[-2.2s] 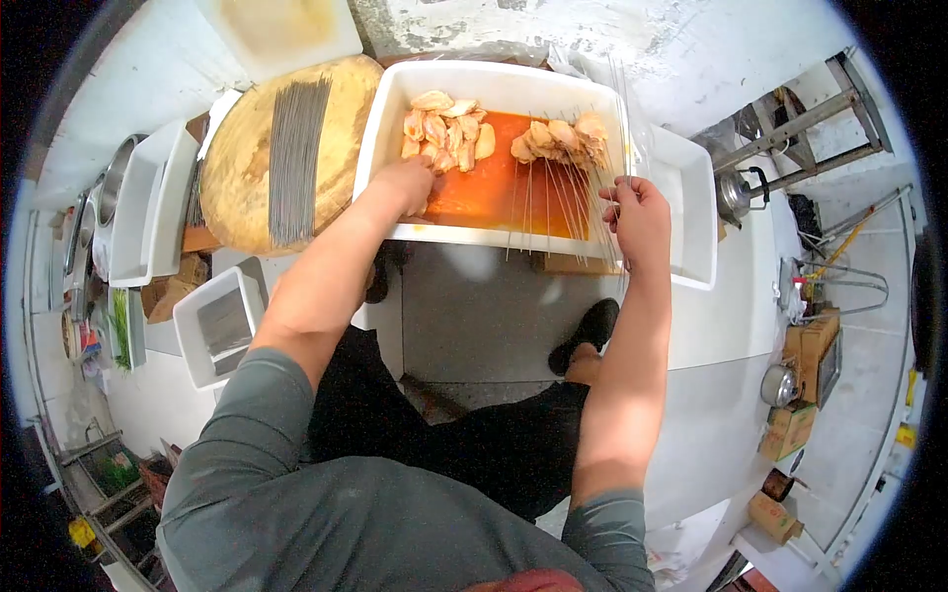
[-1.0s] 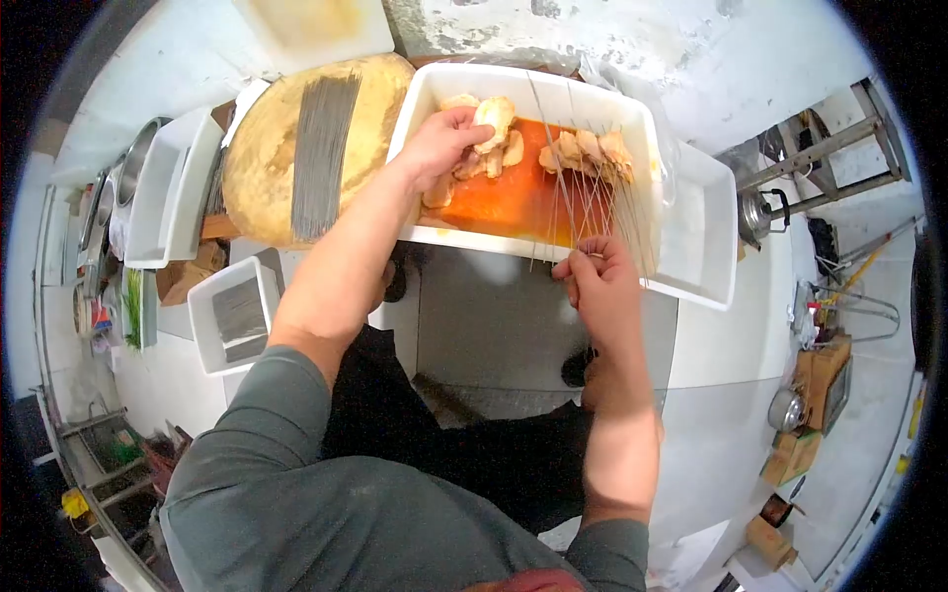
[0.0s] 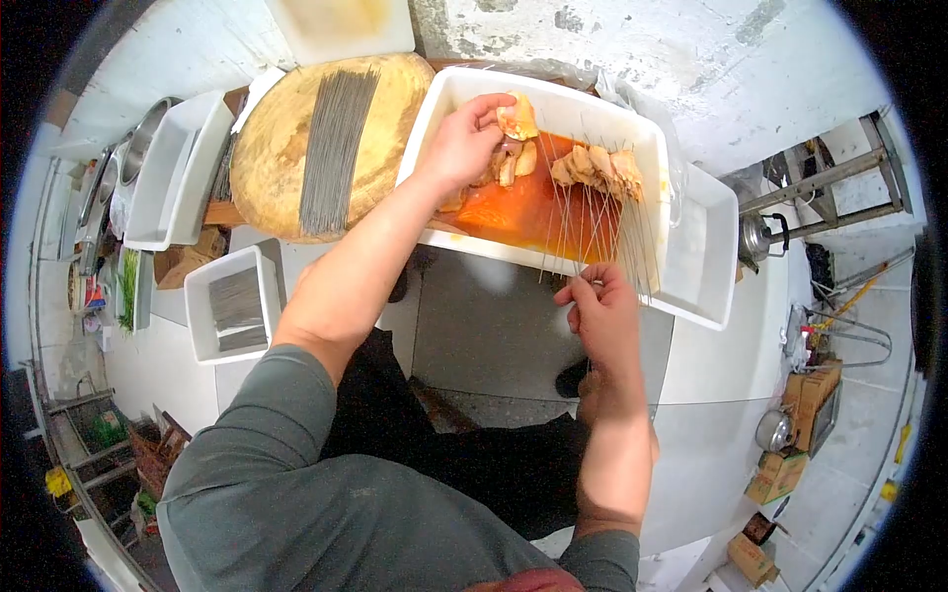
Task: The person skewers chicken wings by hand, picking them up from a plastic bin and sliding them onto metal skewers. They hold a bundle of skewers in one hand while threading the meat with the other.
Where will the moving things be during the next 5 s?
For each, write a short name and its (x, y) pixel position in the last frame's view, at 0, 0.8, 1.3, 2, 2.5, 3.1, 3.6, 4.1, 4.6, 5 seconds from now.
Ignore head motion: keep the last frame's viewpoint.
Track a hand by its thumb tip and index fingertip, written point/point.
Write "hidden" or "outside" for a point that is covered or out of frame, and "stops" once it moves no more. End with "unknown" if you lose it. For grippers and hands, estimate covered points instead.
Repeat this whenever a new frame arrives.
raw marinated chicken wing: (517, 118) (498, 109) (494, 109) (490, 103) (495, 104) (503, 109) (510, 114) (521, 126) (524, 126) (492, 104)
handful of thin metal skewers: (579, 222) (562, 232) (563, 232) (563, 235) (563, 234) (564, 229) (561, 207) (552, 186) (548, 193) (559, 208)
left hand: (509, 124)/(514, 105) (484, 103)/(494, 102) (490, 105)/(494, 103) (485, 96)/(485, 96) (495, 102)/(494, 99) (499, 108)/(505, 106) (506, 116)/(515, 117) (515, 130)/(525, 131) (517, 130)/(529, 132) (490, 105)/(502, 103)
right hand: (575, 280)/(579, 276) (565, 288)/(565, 282) (566, 291)/(563, 282) (567, 294)/(563, 289) (566, 292)/(564, 287) (569, 283)/(564, 276) (571, 259)/(566, 258) (561, 237)/(557, 235) (552, 241)/(545, 241) (566, 259)/(564, 254)

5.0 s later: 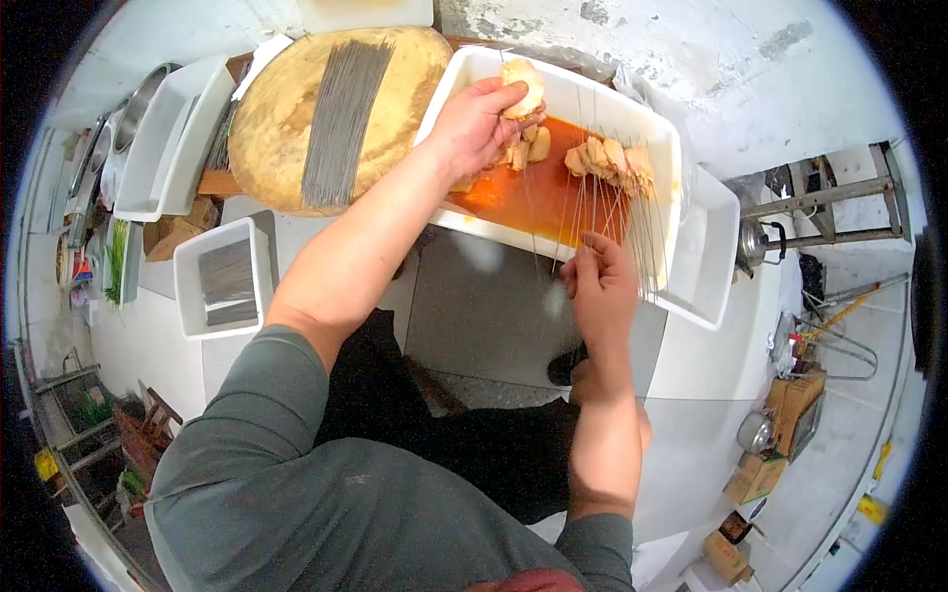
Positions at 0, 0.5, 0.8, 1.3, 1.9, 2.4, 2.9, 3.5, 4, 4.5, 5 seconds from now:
raw marinated chicken wing: (521, 87) (514, 85) (517, 84) (530, 95) (547, 114) (536, 110) (527, 104) (652, 160) (641, 168) hidden hidden
handful of thin metal skewers: (579, 200) (564, 213) (562, 214) (558, 201) (561, 170) (550, 169) (533, 182) (678, 212) (726, 217) (524, 131) (360, 107)
left hand: (520, 88)/(530, 88) (510, 80)/(520, 82) (513, 79)/(525, 81) (531, 96)/(541, 93) (547, 121)/(554, 122) (536, 108)/(546, 114) (525, 99)/(535, 103) (534, 108)/(545, 117) (549, 140)/(537, 134) (561, 175)/(571, 170) (541, 224)/(549, 220)
right hand: (582, 252)/(580, 246) (565, 262)/(563, 258) (562, 264)/(560, 263) (553, 252)/(549, 251) (556, 213)/(551, 214) (559, 215)/(556, 219) (542, 226)/(544, 224) (674, 228)/(665, 230) (705, 247)/(696, 237) (430, 72)/(440, 81) (348, 118)/(375, 120)

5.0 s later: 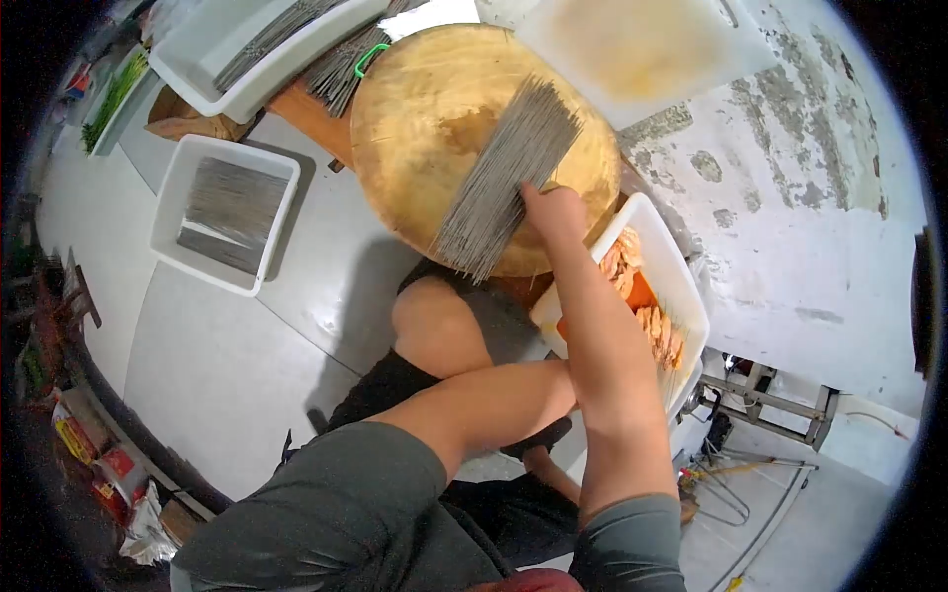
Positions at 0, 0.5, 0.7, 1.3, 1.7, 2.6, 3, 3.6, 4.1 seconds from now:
handful of thin metal skewers: (542, 184) (574, 165) (587, 168) (757, 393) (683, 445) (685, 455) stops
left hand: (619, 384)/(621, 378) (610, 386)/(612, 382) (612, 383)/(614, 380) (626, 355)/(620, 350) (619, 324)/(618, 313) (619, 308)/(633, 303) (609, 319)/(612, 311) (605, 327)/(611, 314) (611, 318)/(621, 317)
right hand: (529, 188)/(543, 204) (557, 181)/(553, 191) (576, 171)/(571, 182) (760, 395)/(752, 391) (681, 448)/(681, 442) (681, 461)/(679, 456) stops

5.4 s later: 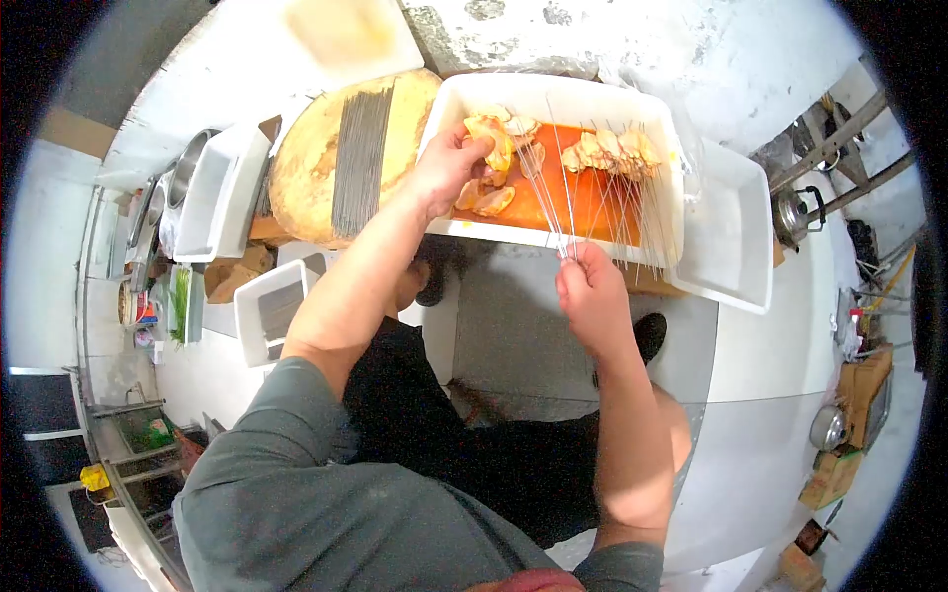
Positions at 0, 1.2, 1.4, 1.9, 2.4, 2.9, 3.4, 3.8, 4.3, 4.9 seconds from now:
raw marinated chicken wing: (492, 144) (505, 136) (505, 136) (498, 120) (507, 114) (498, 121) (478, 111) (476, 110) (478, 109) (483, 114)
left hand: (492, 139)/(494, 130) (507, 128)/(509, 124) (504, 126)/(507, 117) (491, 117)/(495, 109) (504, 126)/(509, 114) (500, 123)/(506, 121) (478, 106)/(488, 106) (476, 105)/(484, 105) (480, 105)/(487, 106) (489, 109)/(492, 108)
right hand: (566, 262)/(562, 266) (568, 252)/(566, 255) (569, 253)/(565, 257) (566, 258)/(565, 259) (562, 255)/(561, 256) (563, 253)/(567, 249) (554, 252)/(553, 252) stops

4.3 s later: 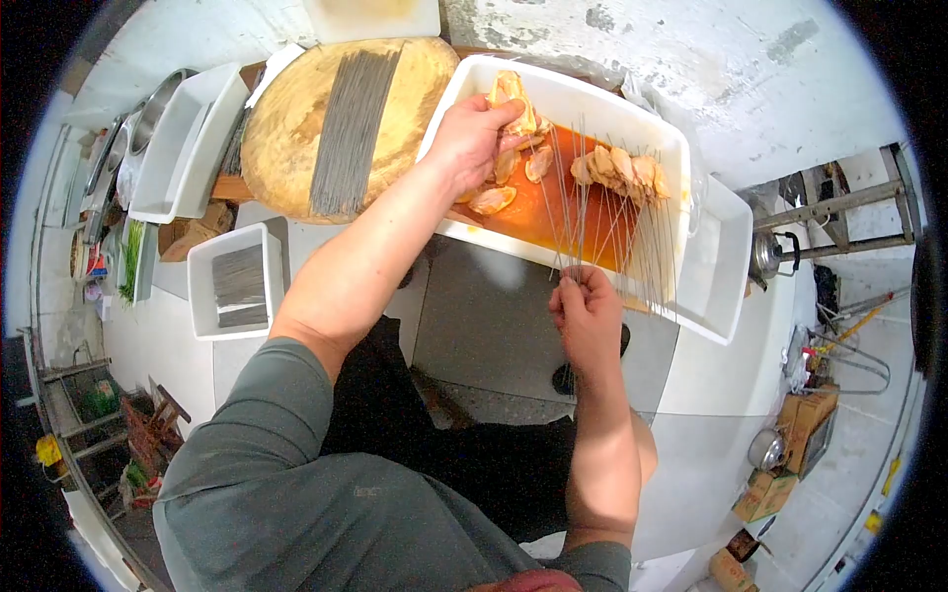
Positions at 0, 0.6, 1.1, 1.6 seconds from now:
handful of thin metal skewers: (572, 240) (573, 238) (571, 228) (563, 206)
raw marinated chicken wing: (512, 107) (519, 114) (533, 123) (520, 111)
left hand: (518, 103)/(522, 105) (529, 112)/(530, 110) (541, 129)/(545, 130) (523, 104)/(535, 111)
right hand: (566, 280)/(559, 284) (561, 275)/(556, 278) (560, 267)/(555, 270) (549, 250)/(545, 255)

